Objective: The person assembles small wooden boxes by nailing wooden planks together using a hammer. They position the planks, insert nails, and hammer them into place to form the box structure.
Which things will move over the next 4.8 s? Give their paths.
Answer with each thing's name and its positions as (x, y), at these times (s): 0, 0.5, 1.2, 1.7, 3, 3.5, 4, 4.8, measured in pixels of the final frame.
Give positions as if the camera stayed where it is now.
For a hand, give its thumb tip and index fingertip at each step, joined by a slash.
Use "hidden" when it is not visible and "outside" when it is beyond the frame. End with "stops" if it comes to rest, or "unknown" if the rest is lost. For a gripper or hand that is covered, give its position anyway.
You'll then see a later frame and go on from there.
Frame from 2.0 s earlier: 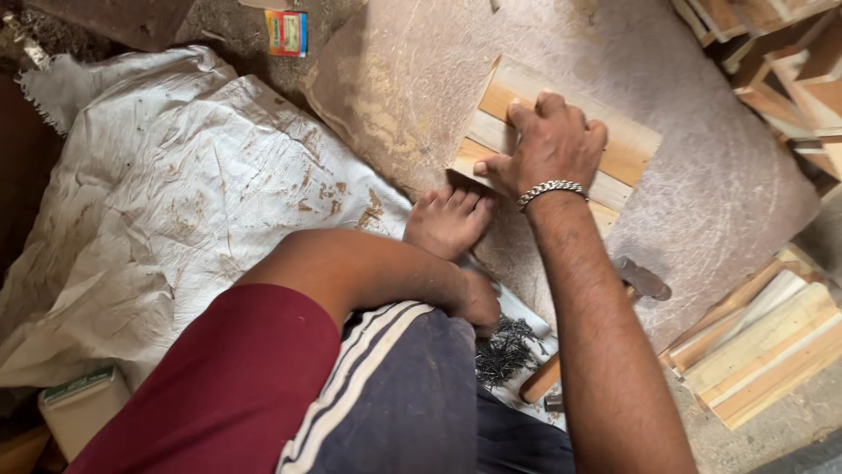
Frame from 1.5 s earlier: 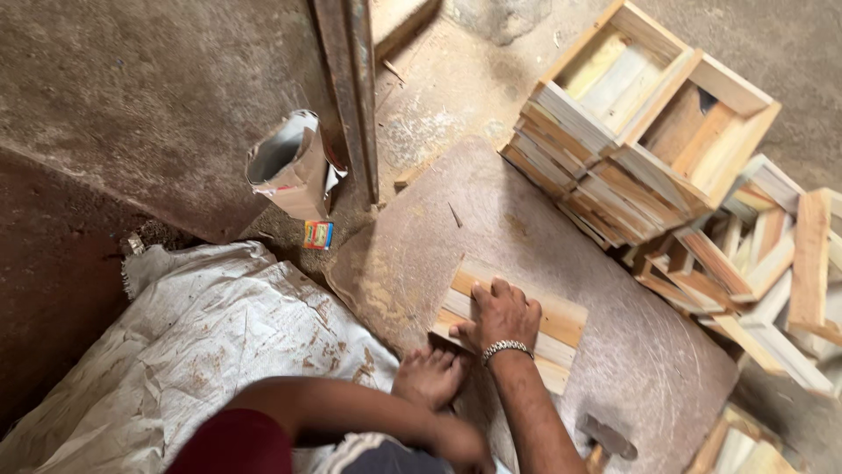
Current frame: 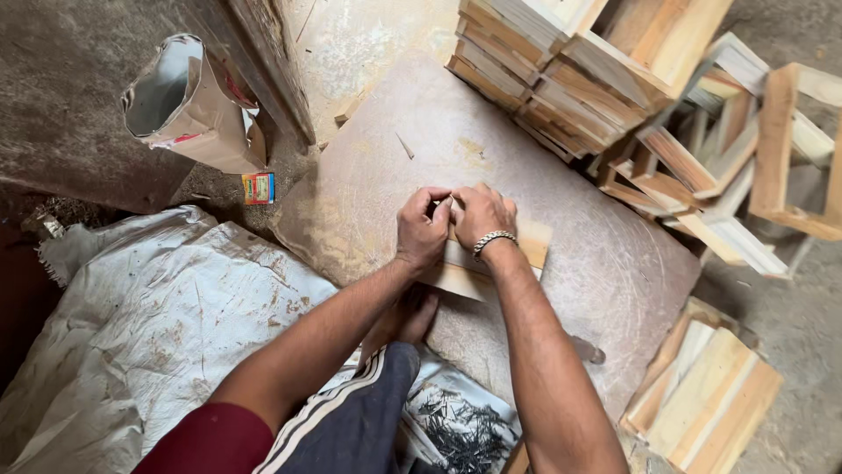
ball-peen hammer with wooden handle: (546, 415) (546, 415) (546, 415) (546, 415) (546, 415) (554, 396) (556, 398) (498, 234)
left hand: (444, 204)/(445, 196) (438, 199)/(439, 191) (442, 193)/(442, 186) (447, 192)/(448, 184) (441, 192)/(446, 186) (443, 191)/(448, 186) (451, 196)/(453, 182) (449, 198)/(437, 159)
right hand: (455, 212)/(456, 203) (443, 234)/(451, 191) (429, 292)/(453, 202) (433, 290)/(453, 199) (441, 250)/(466, 193) (517, 408)/(564, 411) (530, 418)/(543, 398) (484, 292)/(516, 252)

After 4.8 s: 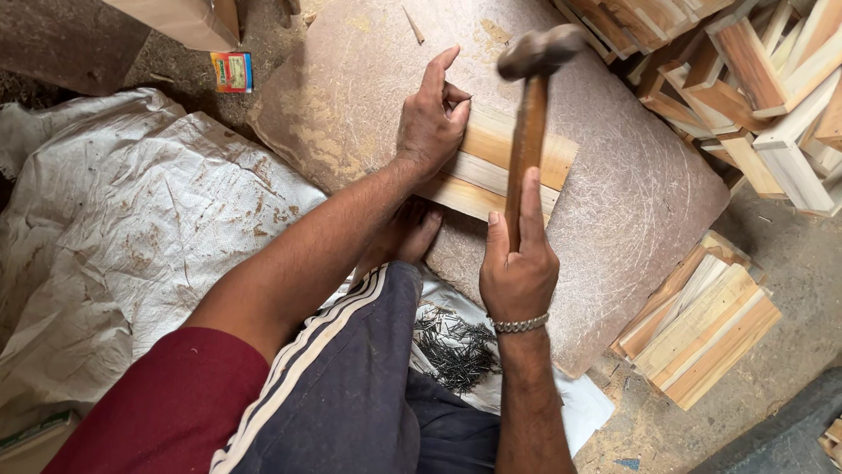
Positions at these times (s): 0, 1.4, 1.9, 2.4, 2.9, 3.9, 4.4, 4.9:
small wooden box with striped plank base: (497, 169) (498, 163) (495, 170) (483, 167) stops
ball-peen hammer with wooden handle: (529, 145) (524, 152) (557, 237) (546, 319) (542, 316) (536, 324) stops
left hand: (460, 101)/(450, 49) (442, 106)/(441, 78) (459, 115)/(462, 86) (534, 164)/(523, 148) (429, 347)/(427, 340) (449, 350)/(451, 344) (496, 251)/(503, 251) (543, 138)/(548, 128)
right hand: (493, 213)/(535, 169) (495, 214)/(531, 175) (516, 276)/(566, 250) (518, 335)/(549, 323) (515, 331)/(544, 320) (576, 232)/(590, 218) (553, 157)/(555, 152) (565, 215)/(596, 199)

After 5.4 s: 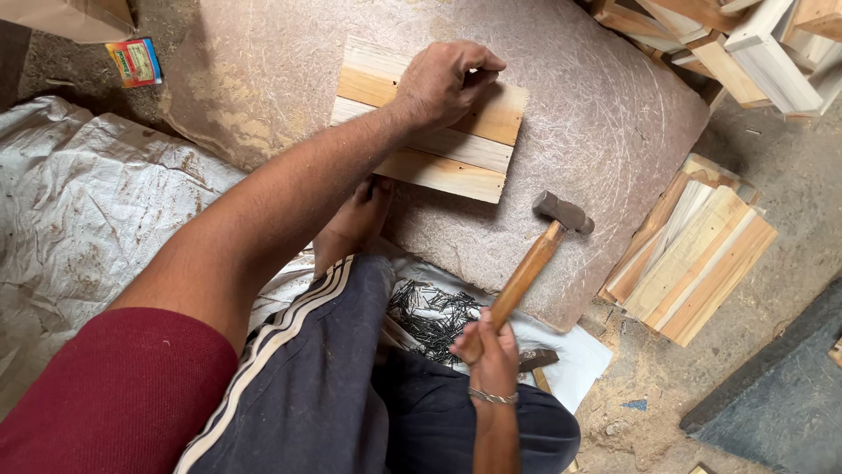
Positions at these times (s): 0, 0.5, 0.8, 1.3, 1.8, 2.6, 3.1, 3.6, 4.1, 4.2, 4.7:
small wooden box with striped plank base: (429, 121) (432, 122) (430, 123) (429, 122) (431, 123) (440, 124) (440, 125) (469, 95) (451, 101) (420, 113) (404, 123)
ball-peen hammer with wooden handle: (522, 279) (548, 228) (519, 150) (518, 142) (505, 142) (513, 241) (441, 286) (560, 190) (485, 273) (493, 267) (459, 295)
left hand: (494, 81)/(493, 71) (499, 87)/(508, 53) (495, 86)/(503, 6) (495, 86)/outside (468, 66)/outside (474, 63)/(488, 16) (382, 33)/(369, 41) (405, 142)/(403, 142) (409, 80)/(376, 26) (369, 105)/(325, 39) (455, 162)/(453, 100)
right hand: (489, 315)/(480, 311) (514, 279)/(555, 249) (504, 215)/(557, 171) (501, 212)/(543, 164) (508, 207)/(548, 165) (492, 288)/(541, 262) (436, 332)/(475, 299) (536, 231)/(592, 207) (451, 309)/(493, 282) (447, 305)/(488, 277) (435, 276)/(474, 256)

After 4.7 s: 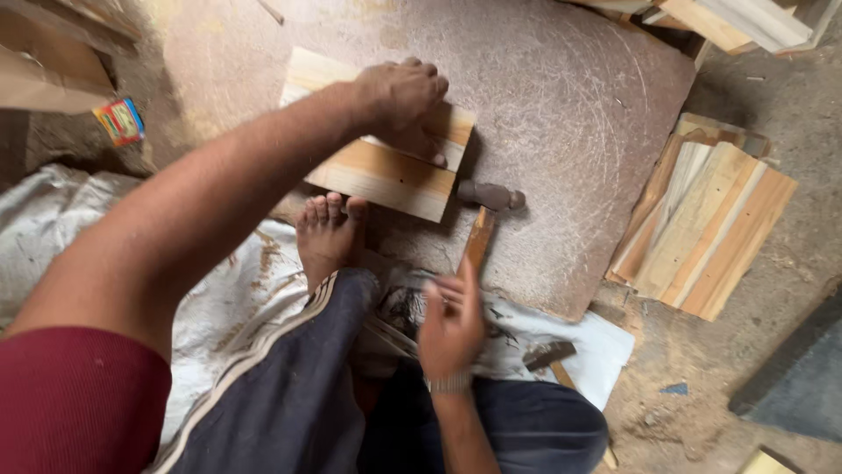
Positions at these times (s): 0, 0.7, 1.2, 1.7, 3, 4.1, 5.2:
small wooden box with striped plank base: (379, 134) (430, 133) (449, 106) (457, 89) (461, 90) (465, 85) (351, 70)
ball-peen hammer with wooden handle: (474, 257) (474, 257) (474, 257) (486, 270) (541, 161) (575, 229) (495, 297)
left hand: (435, 164)/(426, 103) (398, 174)/(388, 86) (427, 139)/(394, 62) (434, 119)/(401, 43) (440, 118)/(409, 53) (442, 114)/(410, 47) (401, 235)/(404, 189)
right hand: (431, 281)/(468, 255) (465, 160)/(508, 120) (499, 229)/(571, 192) (476, 289)/(468, 280) (528, 248)/(584, 179) (536, 292)/(600, 250) (482, 319)/(505, 293)

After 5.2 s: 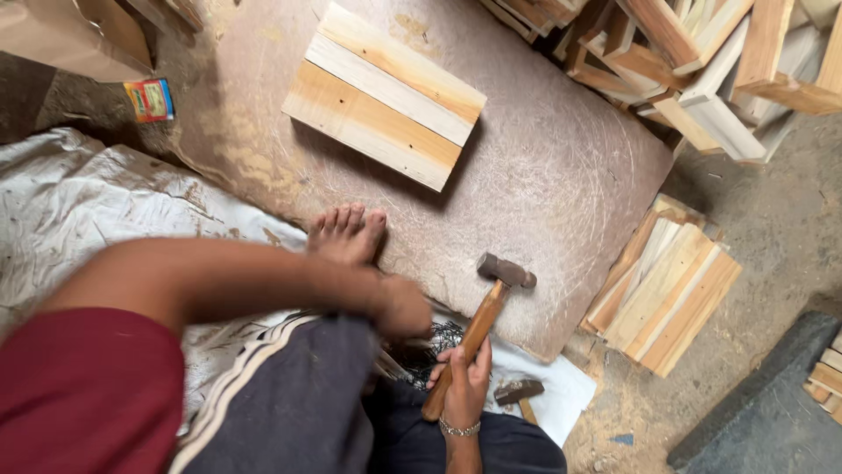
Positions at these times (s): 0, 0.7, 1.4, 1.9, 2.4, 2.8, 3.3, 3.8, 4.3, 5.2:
small wooden box with striped plank base: (384, 97) (384, 97) (384, 97) (395, 151) (395, 157) (396, 157) (391, 154) (396, 156) stops
ball-peen hammer with wooden handle: (476, 329) (478, 333) (477, 329) (470, 336) (470, 336) (470, 336) (476, 338) (498, 271) (481, 195) (485, 188)
left hand: (395, 257)/(404, 214) (413, 265)/(419, 244) (438, 110)/(441, 110) (364, 78)/(359, 78) (446, 142)/(450, 135) (463, 135)/(468, 126) (458, 133)/(463, 121) (467, 135)/(471, 123) (462, 133)/(469, 69) (437, 125)/(450, 62)
right hand: (460, 349)/(482, 327) (462, 348)/(478, 327) (464, 342)/(488, 328) (440, 207)/(473, 184) (473, 158)/(478, 144) (494, 242)/(526, 228) (465, 357)/(458, 336) (474, 306)/(513, 282) (477, 245)/(511, 203) (497, 240)/(534, 201)

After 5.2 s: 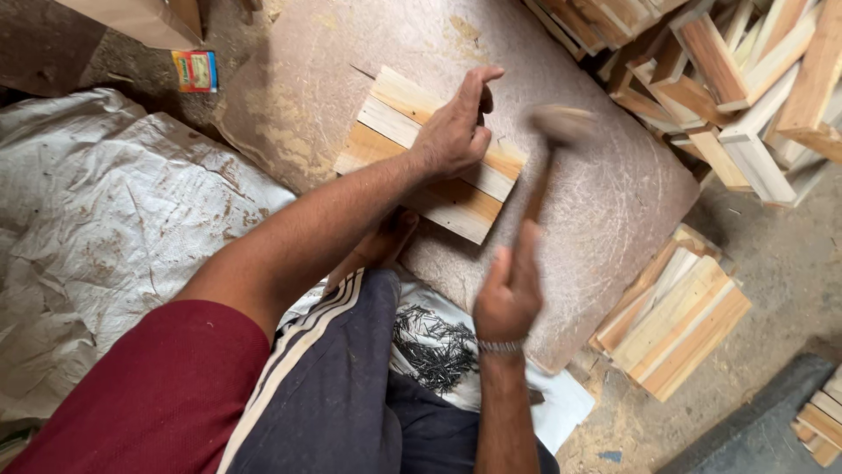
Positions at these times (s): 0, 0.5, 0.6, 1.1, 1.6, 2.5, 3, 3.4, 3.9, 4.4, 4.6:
small wooden box with striped plank base: (432, 155) (433, 156) (432, 154) (439, 154) (433, 156) (433, 156) (439, 166) (443, 169) (445, 169) (440, 170) (437, 163)
ball-peen hammer with wooden handle: (537, 204) (578, 236) (523, 201) (521, 316) (511, 328) (475, 308) stops
left hand: (471, 129)/(496, 69) (473, 123)/(492, 77) (475, 120)/(490, 74) (500, 149)/(511, 126) (438, 265)/(450, 244) (417, 245)/(421, 215) (427, 257)/(447, 247) (415, 93)/(421, 88) (420, 79)/(421, 72) (418, 87)/(421, 78) (422, 84)/(425, 78)
right hand: (522, 250)/(565, 218) (536, 249)/(588, 232) (498, 245)/(534, 214) (502, 332)/(537, 311) (492, 339)/(526, 327) (463, 143)/(469, 123) (426, 106)/(429, 97) (503, 217)/(515, 203) (486, 258)/(496, 245) (433, 104)/(431, 92) (451, 135)/(469, 110)

